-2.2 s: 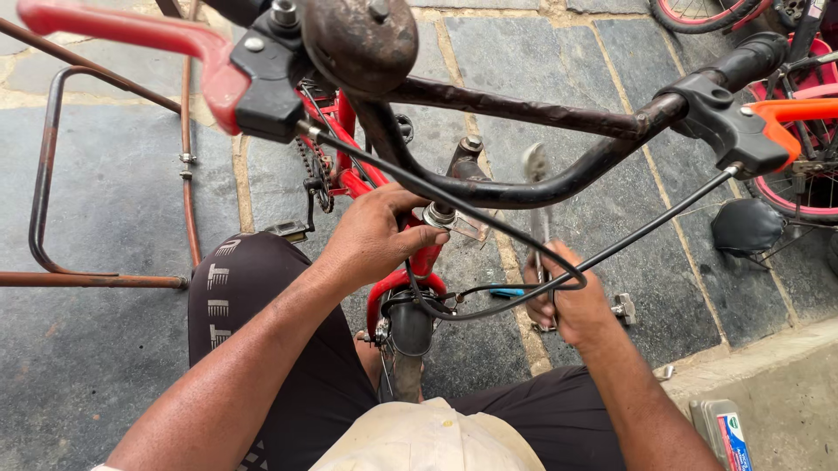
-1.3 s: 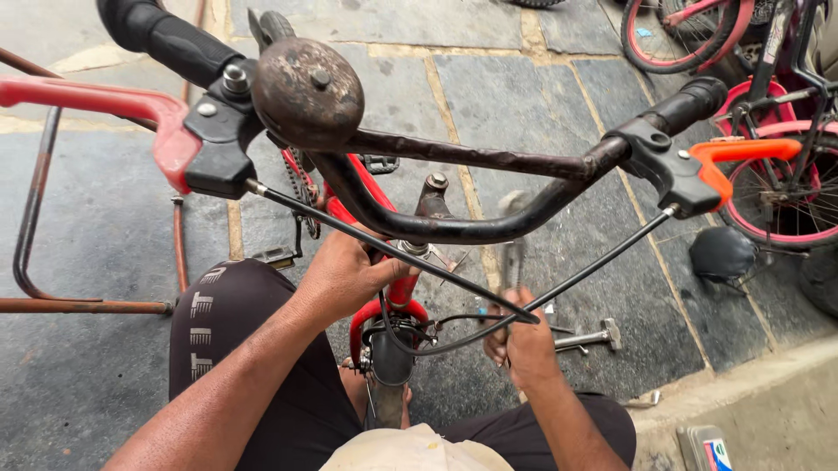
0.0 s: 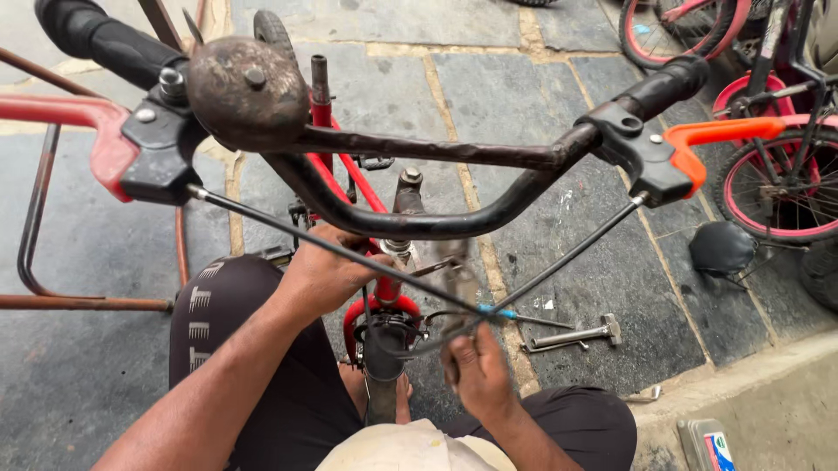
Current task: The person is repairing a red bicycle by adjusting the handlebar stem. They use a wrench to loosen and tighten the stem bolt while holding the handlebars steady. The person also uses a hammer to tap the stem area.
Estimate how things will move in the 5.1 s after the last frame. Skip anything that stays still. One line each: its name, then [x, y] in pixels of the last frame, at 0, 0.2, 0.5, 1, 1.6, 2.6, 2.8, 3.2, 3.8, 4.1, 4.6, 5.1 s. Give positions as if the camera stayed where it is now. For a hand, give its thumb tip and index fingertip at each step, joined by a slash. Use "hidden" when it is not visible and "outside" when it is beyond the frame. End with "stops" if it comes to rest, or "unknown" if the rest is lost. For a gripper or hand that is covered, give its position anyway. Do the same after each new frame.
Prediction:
small red bicycle: [395, 258] [397, 257] [391, 257] [394, 250] [393, 257] [399, 259] [407, 239] [356, 220] [329, 191] [350, 216] [350, 176] [333, 181]
silver slip-joint pliers: [461, 298] [509, 289] [508, 281] [494, 285] [468, 295] [463, 370] stops
left hand: [394, 259]/[389, 247] [393, 260]/[387, 248] [386, 260]/[382, 242] [389, 252]/[392, 222] [382, 253]/[386, 230] [285, 179]/[298, 153] [288, 121]/[292, 96] [323, 104]/[304, 93] [217, 42]/[226, 61] [321, 134]/[324, 148] outside/[231, 37] [256, 41]/[265, 58]
right hand: [461, 341]/[452, 336] [480, 331]/[459, 337] [492, 325]/[478, 331] [456, 339]/[445, 342] [461, 331]/[451, 335] [599, 290]/[601, 268] [746, 115]/[721, 83] outside outside outside outside outside

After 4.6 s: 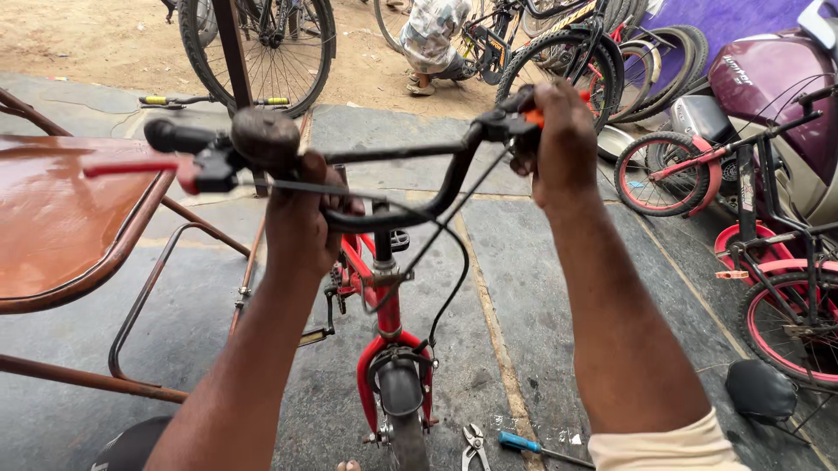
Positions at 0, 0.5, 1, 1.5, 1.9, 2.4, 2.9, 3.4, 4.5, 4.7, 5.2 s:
small red bicycle: [385, 275] [372, 279] [384, 279] [381, 268] [376, 256] [378, 255] [378, 271] [385, 280] [390, 290] [391, 290] [396, 284]
left hand: [319, 163]/[321, 188] [334, 189]/[337, 198] [398, 232]/[400, 221] [389, 216]/[397, 214] [386, 203]/[390, 205] [387, 201]/[391, 204] [360, 190]/[366, 211] [390, 207]/[382, 228] [366, 227]/[365, 246] [363, 227]/[360, 248] [346, 256]/[350, 242]
right hand: [548, 89]/[531, 101] [543, 162]/[541, 145] [370, 465]/[410, 399] [373, 419]/[400, 388] [374, 413]/[401, 383] [374, 412]/[402, 378] [491, 234]/[479, 227] [441, 182]/[428, 189] [451, 225]/[449, 227] stops

